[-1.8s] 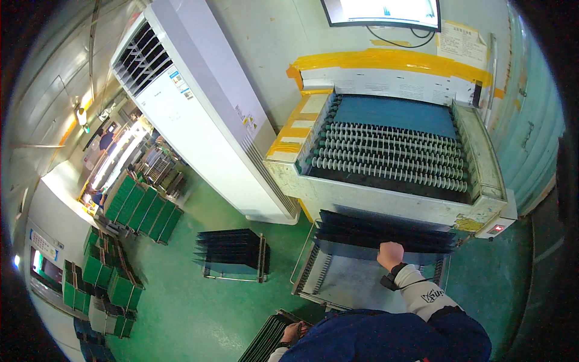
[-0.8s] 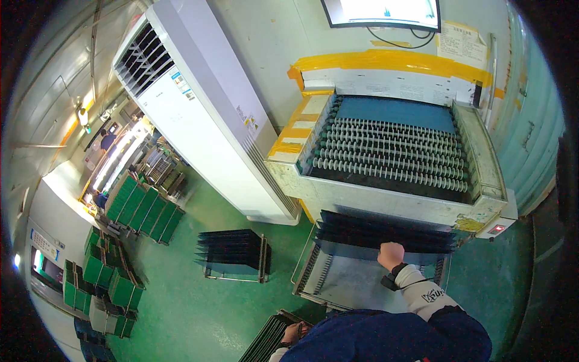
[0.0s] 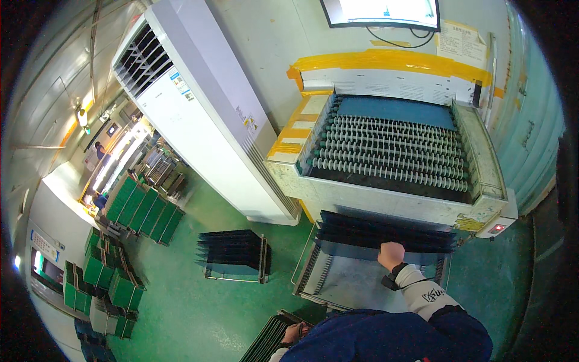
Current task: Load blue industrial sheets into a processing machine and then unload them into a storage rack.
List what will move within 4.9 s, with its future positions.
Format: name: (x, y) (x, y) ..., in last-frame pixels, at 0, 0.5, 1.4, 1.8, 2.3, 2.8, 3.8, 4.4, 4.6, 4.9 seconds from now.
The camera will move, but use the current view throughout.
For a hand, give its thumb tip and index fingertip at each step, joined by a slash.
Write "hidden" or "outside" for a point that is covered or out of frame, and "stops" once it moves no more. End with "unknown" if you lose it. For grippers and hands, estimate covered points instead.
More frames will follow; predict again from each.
blue sheet: (376, 252) (376, 251) (376, 251) (380, 251) (375, 251) (374, 255) (383, 154) (388, 124) stops
left hand: (302, 322)/(306, 326) (302, 323)/(306, 326) (303, 322)/(306, 324) (304, 322)/(306, 326) (305, 323)/(306, 326) (302, 325)/(306, 326) (300, 331)/(299, 326) (301, 334)/(300, 331) (302, 329)/(301, 333) (302, 327)/(304, 330)
right hand: (384, 254)/(385, 252) (382, 253)/(385, 252) (383, 253)/(385, 252) (383, 253)/(386, 252) (382, 253)/(385, 252) (383, 251)/(384, 250) (408, 173)/(408, 172) (398, 149)/(391, 155) (390, 158)/(384, 165) (377, 220)/(376, 222)

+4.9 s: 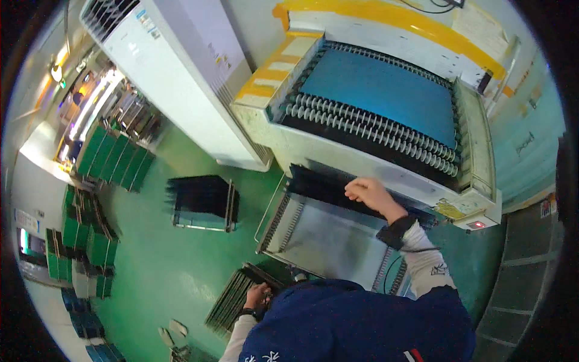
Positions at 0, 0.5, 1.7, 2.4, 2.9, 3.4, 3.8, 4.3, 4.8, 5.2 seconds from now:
blue sheet: (348, 201) (348, 210) (358, 137) (366, 139) (378, 125) (386, 123) (391, 121) (395, 119) (383, 112) (383, 112)
right hand: (351, 186)/(349, 188) (345, 219)/(346, 214) (401, 183)/(401, 179) (377, 184)/(375, 185) (388, 171)/(386, 172) (391, 170)/(389, 173) (392, 169)/(389, 171) (395, 166)/(389, 170) (353, 206)/(356, 201) (353, 219)/(357, 216)

